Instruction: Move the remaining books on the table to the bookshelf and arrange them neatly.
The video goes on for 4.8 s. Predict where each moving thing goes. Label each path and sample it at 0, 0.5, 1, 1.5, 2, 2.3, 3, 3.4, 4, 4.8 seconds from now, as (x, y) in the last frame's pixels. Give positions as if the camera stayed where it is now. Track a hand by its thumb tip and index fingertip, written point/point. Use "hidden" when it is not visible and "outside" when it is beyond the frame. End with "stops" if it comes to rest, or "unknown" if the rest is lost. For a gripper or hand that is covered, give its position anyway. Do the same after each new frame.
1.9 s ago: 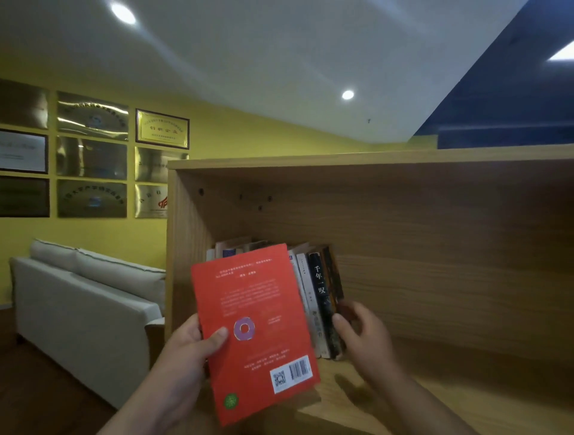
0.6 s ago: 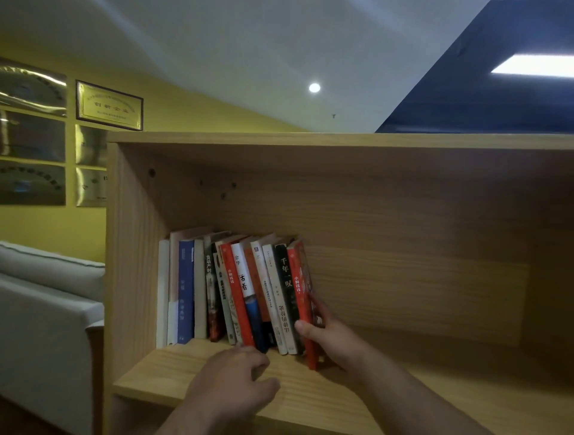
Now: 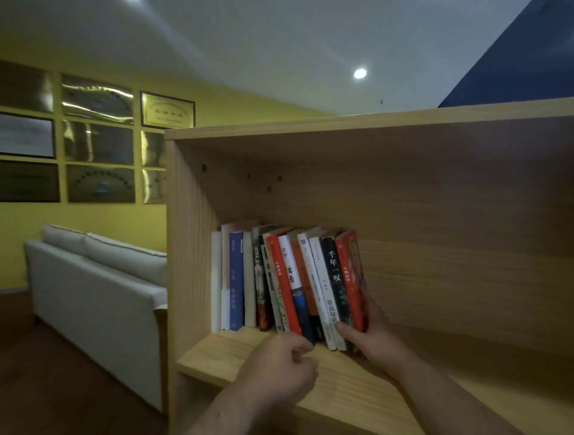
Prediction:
dark book with straw-patterned cover: (249, 280) (252, 294) (256, 289) (249, 288) (247, 281) (245, 280) (288, 326) (408, 298) (361, 282) (363, 290)
pink book and white book pair: (222, 278) (222, 278) (222, 278) (222, 278) (222, 278) (222, 278) (222, 278) (222, 278) (222, 278) (234, 284)
left hand: (321, 359)/(319, 348) (252, 255)/(254, 233) (255, 248)/(252, 240) (247, 245)/(238, 231) (257, 300)/(249, 295) (260, 300)/(250, 290) (265, 348)/(260, 313) (345, 335)/(339, 336) (334, 375)/(323, 360) (233, 243)/(233, 223)

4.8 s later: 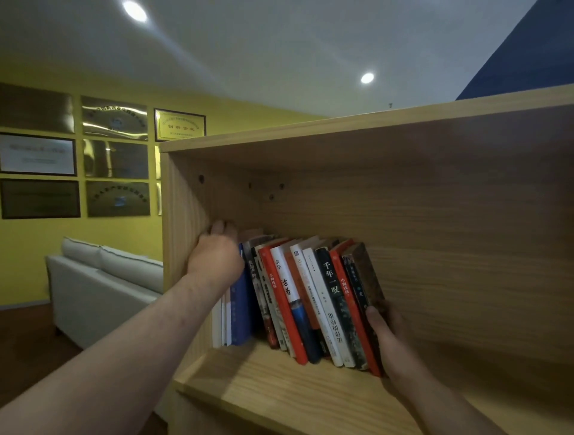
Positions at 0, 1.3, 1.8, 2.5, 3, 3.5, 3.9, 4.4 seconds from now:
red paperback book: (354, 309) (354, 309) (354, 309) (354, 309) (314, 298) (319, 298) (322, 299) (325, 299)
dark book with straw-patterned cover: (368, 300) (367, 301) (365, 303) (359, 294) (336, 295) (342, 293) stops
pink book and white book pair: (222, 300) (213, 286) (180, 292) (149, 285) (143, 285) (232, 329) (375, 362) (417, 298)
row of assorted books: (294, 302) (294, 302) (294, 302) (294, 302) (277, 298) (257, 244) (257, 244) (277, 291)
left hand: (230, 255)/(230, 233) (224, 251)/(220, 254) (182, 271)/(170, 254) (190, 289)/(174, 293) (173, 305)/(162, 314) (244, 337)/(241, 309) (311, 301)/(316, 283) (339, 343)/(323, 304)
right hand: (367, 303)/(363, 295) (368, 302)/(364, 297) (365, 303)/(363, 298) (338, 314)/(359, 293) (312, 304)/(331, 286) (357, 279)/(353, 275) (377, 314)/(374, 309) (405, 341)/(406, 328)

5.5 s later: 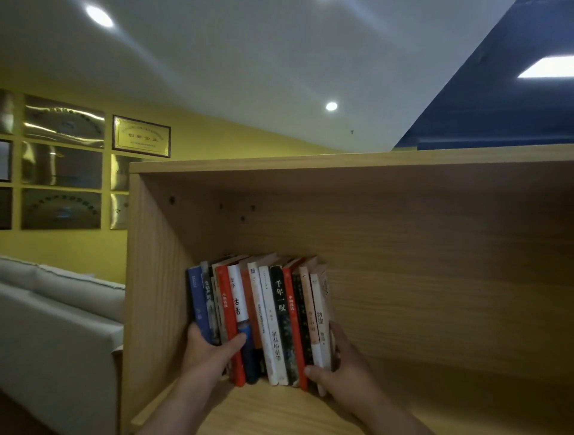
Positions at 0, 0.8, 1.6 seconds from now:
left hand: (244, 338)/(216, 319) (241, 329)/(203, 295) (271, 357)/(207, 296)
right hand: (301, 369)/(324, 315) (297, 359)/(314, 315) (290, 359)/(316, 305)

